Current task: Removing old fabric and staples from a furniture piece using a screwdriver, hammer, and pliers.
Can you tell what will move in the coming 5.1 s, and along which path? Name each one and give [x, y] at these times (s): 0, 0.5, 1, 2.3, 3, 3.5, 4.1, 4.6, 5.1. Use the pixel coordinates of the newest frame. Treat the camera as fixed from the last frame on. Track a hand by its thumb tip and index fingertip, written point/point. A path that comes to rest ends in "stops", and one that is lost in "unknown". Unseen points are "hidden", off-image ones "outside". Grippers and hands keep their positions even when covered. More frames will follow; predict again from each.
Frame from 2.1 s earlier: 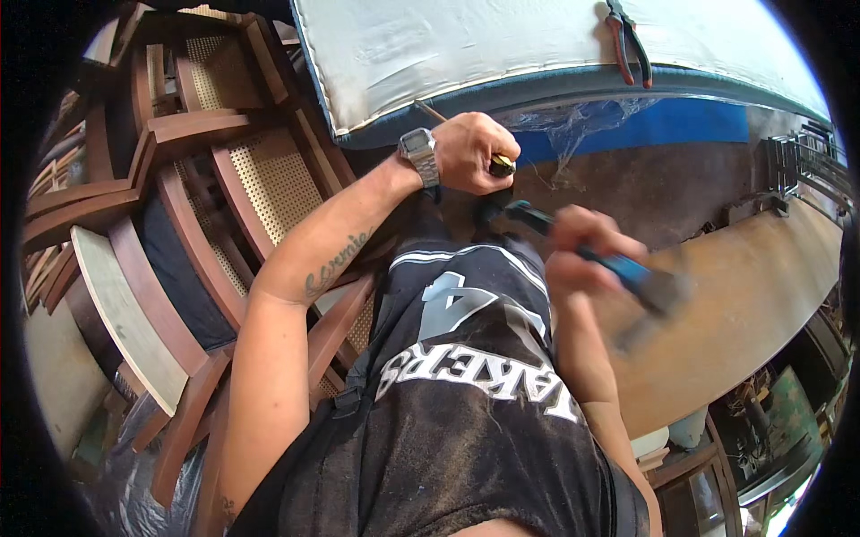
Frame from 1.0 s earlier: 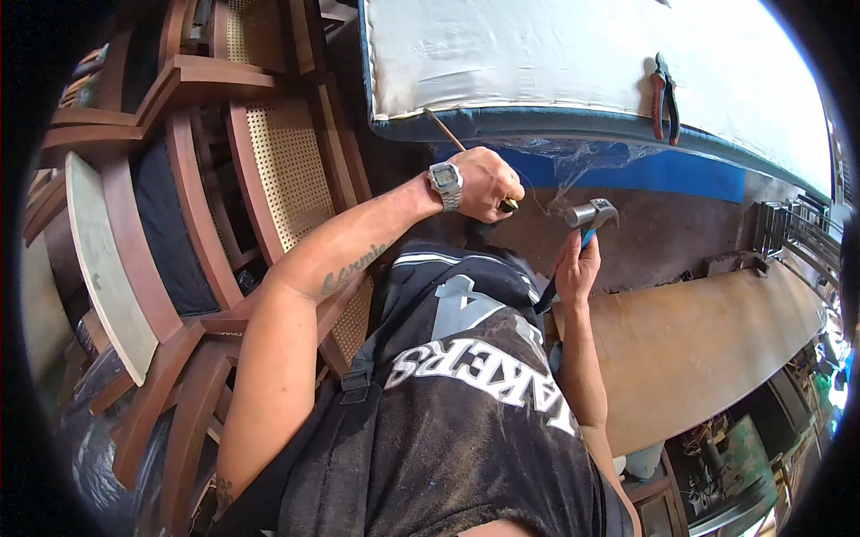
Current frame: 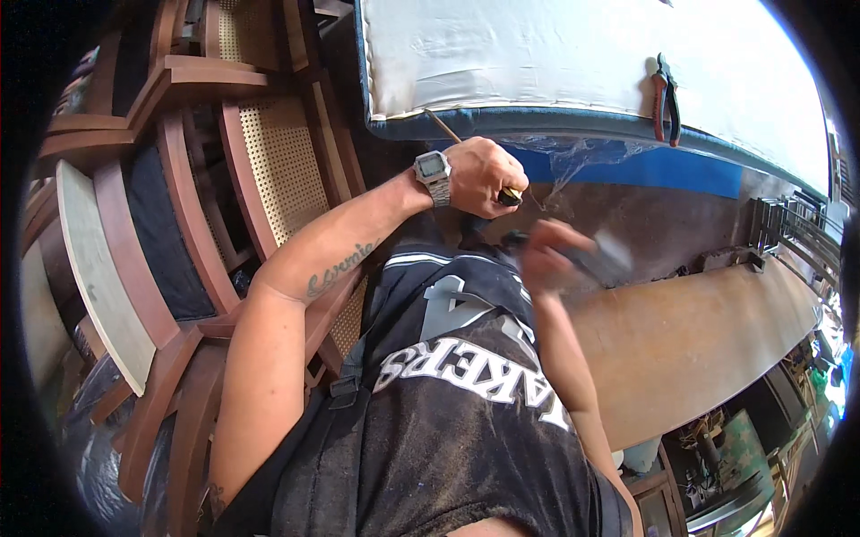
yellow and black screwdriver: [473, 156] [453, 156] [457, 161] [437, 169] [410, 148] [421, 179] [416, 163] [413, 167] [420, 169]
claw hammer with blue and black handle: [571, 251] [587, 256] [573, 247] [554, 247] [490, 252] [552, 242] [535, 235] [493, 250] [534, 243]
left hand: [510, 198]/[502, 190] [476, 196]/[475, 190] [494, 209]/[484, 199] [471, 213]/[464, 204] [432, 181]/[429, 180] [451, 223]/[447, 216] [450, 208]/[441, 197] [427, 208]/[428, 201] [449, 218]/[440, 208]
right hand: [535, 239]/[543, 223] [585, 238]/[576, 247] [563, 236]/[560, 242] [541, 236]/[546, 246] [477, 254]/[496, 251] [539, 237]/[547, 244] [513, 229]/[528, 235] [475, 253]/[492, 245] [516, 238]/[529, 241]

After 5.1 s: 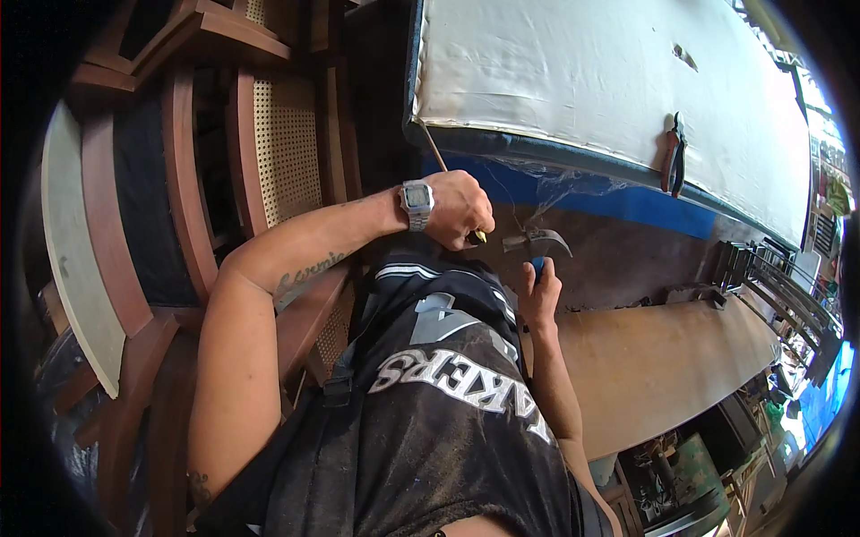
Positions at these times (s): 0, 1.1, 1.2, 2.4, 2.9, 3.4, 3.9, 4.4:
yellow and black screwdriver: [451, 183] [454, 178] [453, 178] [459, 193] [454, 186] [448, 150] [484, 119] [483, 82]
claw hammer with blue and black handle: [537, 268] [555, 268] [563, 274] [552, 262] [550, 257] [553, 251] [622, 226] [663, 137]
left hand: [471, 236]/[465, 224] [480, 236]/[470, 218] [480, 235]/[470, 218] [485, 249]/[479, 238] [473, 241]/[468, 227] [486, 179]/[468, 170] [551, 113]/[533, 106] [558, 73]/[540, 71]
right hand: [522, 262]/[532, 266] [535, 262]/[545, 267] [544, 270]/[553, 272] [545, 255]/[546, 267] [542, 249]/[544, 261] [543, 242]/[544, 258] [629, 196]/[616, 212] [669, 103]/[659, 127]

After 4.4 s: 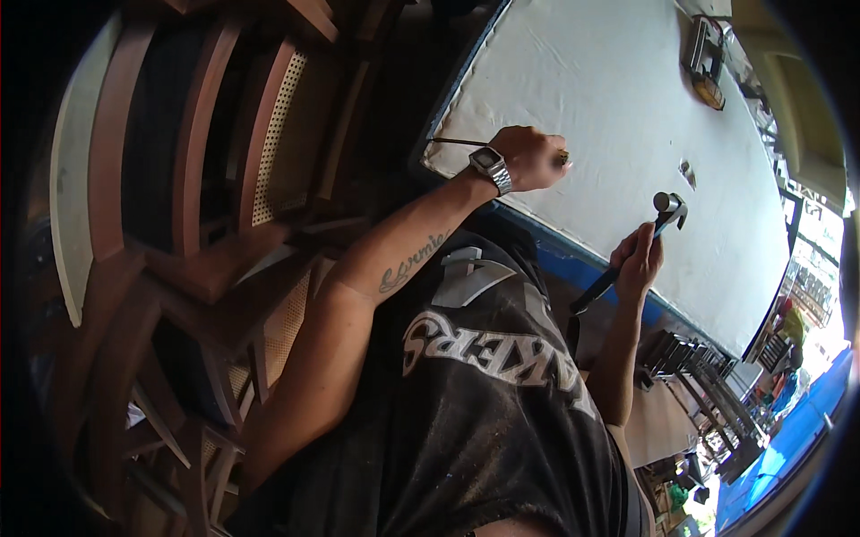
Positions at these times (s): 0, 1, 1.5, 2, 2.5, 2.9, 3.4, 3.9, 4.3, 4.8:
yellow and black screwdriver: [500, 148] [503, 136] [494, 136] [499, 135] [513, 137] [513, 130] [500, 129] [522, 132] [514, 119] [515, 112]
claw hammer with blue and black handle: [634, 248] [581, 190] [615, 214] [628, 200] [634, 199] [632, 196] [607, 189] [615, 198] [621, 197] [626, 193]
left hand: [568, 165]/[553, 156] [563, 140]/[553, 132] [562, 145]/[543, 136] [562, 148]/[544, 141] [568, 151]/[559, 148] [573, 140]/[561, 137] [563, 141]/[542, 131] [576, 156]/[565, 147] [573, 133]/[566, 130] [580, 122]/[567, 120]
right hand: [652, 224]/[635, 239] [578, 157]/[571, 181] [624, 183]/[610, 209] [636, 168]/[619, 190] [644, 167]/[627, 189] [643, 164]/[626, 186] [604, 156]/[597, 183] [621, 164]/[609, 189] [629, 165]/[613, 186] [637, 156]/[621, 177]

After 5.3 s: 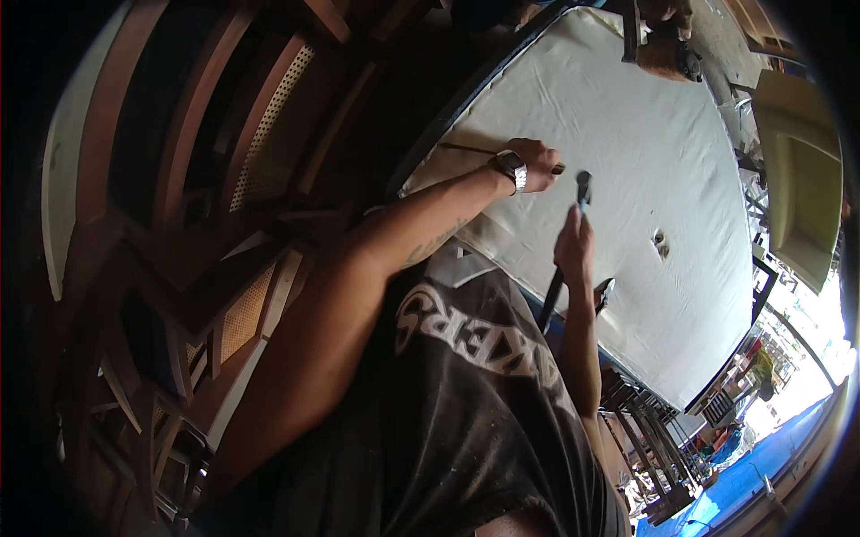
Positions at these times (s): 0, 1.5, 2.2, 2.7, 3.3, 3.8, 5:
yellow and black screwdriver: [501, 156] [493, 164] [513, 157] [513, 147] [496, 149] [407, 153] [394, 182]
claw hammer with blue and black handle: [572, 242] [588, 256] [581, 253] [637, 254] [604, 257] [621, 245] [621, 245]
orange and black pliers: [603, 294] [603, 294] [603, 294] [603, 294] [603, 294] [603, 294] [479, 290]
left hand: [552, 180]/[542, 168] [555, 191]/[540, 167] [562, 189]/[558, 180] [567, 175]/[556, 167] [552, 176]/[538, 158] [442, 171]/[415, 165] [410, 203]/[405, 180]
right hand: [573, 204]/[561, 223] [591, 219]/[577, 241] [596, 223]/[580, 242] [678, 229]/[649, 236] [603, 228]/[588, 241] [588, 228]/[601, 226] [448, 288]/[442, 300]

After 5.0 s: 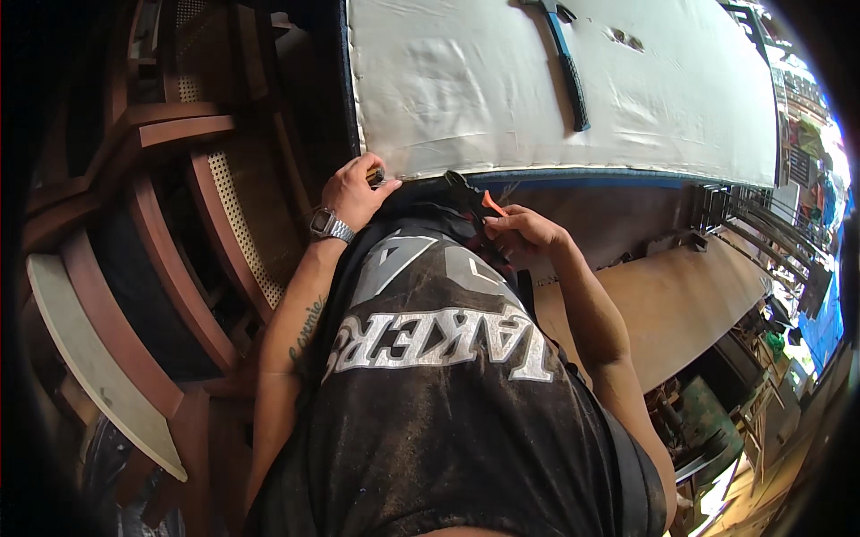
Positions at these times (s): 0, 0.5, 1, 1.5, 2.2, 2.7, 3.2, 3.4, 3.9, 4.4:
yellow and black screwdriver: [371, 179] [390, 180] [384, 181] [377, 177] [392, 169] [362, 158] [380, 182] [383, 185] [382, 171] [392, 168]
orange and black pliers: [484, 204] [525, 213] [474, 203] [475, 208] [511, 181] [467, 199] [442, 202] [478, 215] [443, 190] [452, 196]
left hand: [397, 182]/[378, 169] [414, 180]/[402, 168] [421, 182]/[421, 171] [419, 188]/[427, 173] [440, 168]/[436, 165] [389, 159]/[384, 154] [400, 180]/[395, 171] [406, 180]/[396, 173] [401, 170]/[394, 165] [411, 165]/[405, 160]
right hand: [487, 220]/[491, 233] [507, 233]/[497, 237] [466, 231]/[481, 240] [477, 231]/[499, 239] [498, 193]/[498, 200] [462, 223]/[476, 227] [454, 229]/[470, 229] [481, 241]/[495, 241] [452, 210]/[472, 222] [454, 205]/[461, 202]

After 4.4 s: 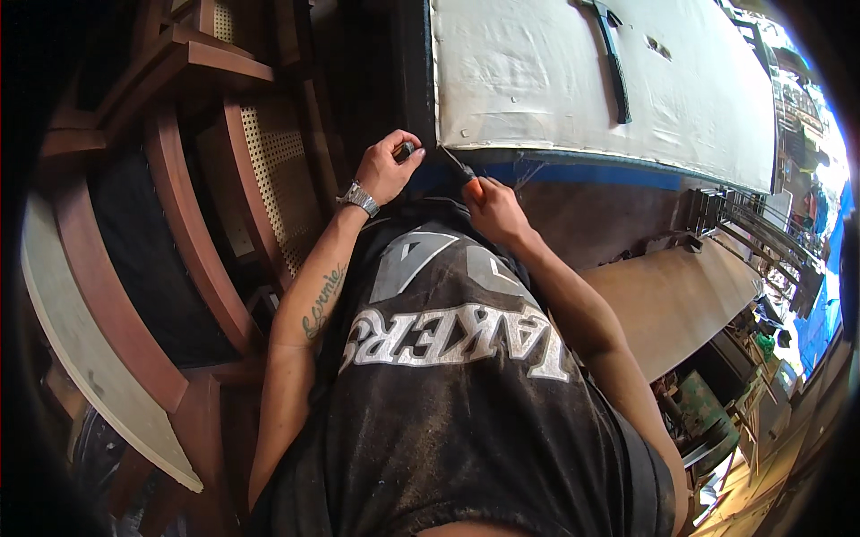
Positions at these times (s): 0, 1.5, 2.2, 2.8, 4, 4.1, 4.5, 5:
yellow and black screwdriver: [402, 152] [423, 151] [424, 136] [400, 140] [377, 146] [372, 146] [373, 146] hidden
orange and black pliers: [470, 181] [467, 178] [476, 153] [468, 169] [445, 138] [446, 136] [445, 142] [454, 115]
left hand: [422, 149]/[415, 144] [443, 158]/[437, 155] [450, 142]/[431, 144] [429, 139]/[421, 145] [399, 147]/[394, 144] [396, 145]/[391, 143] [395, 141]/[390, 149] unknown
right hand: [464, 194]/[470, 191] [468, 196]/[472, 191] [483, 149]/[473, 172] [457, 191]/[463, 190] [419, 138]/[421, 148] [423, 138]/[426, 148] [436, 145]/[427, 164] [462, 101]/[441, 114]

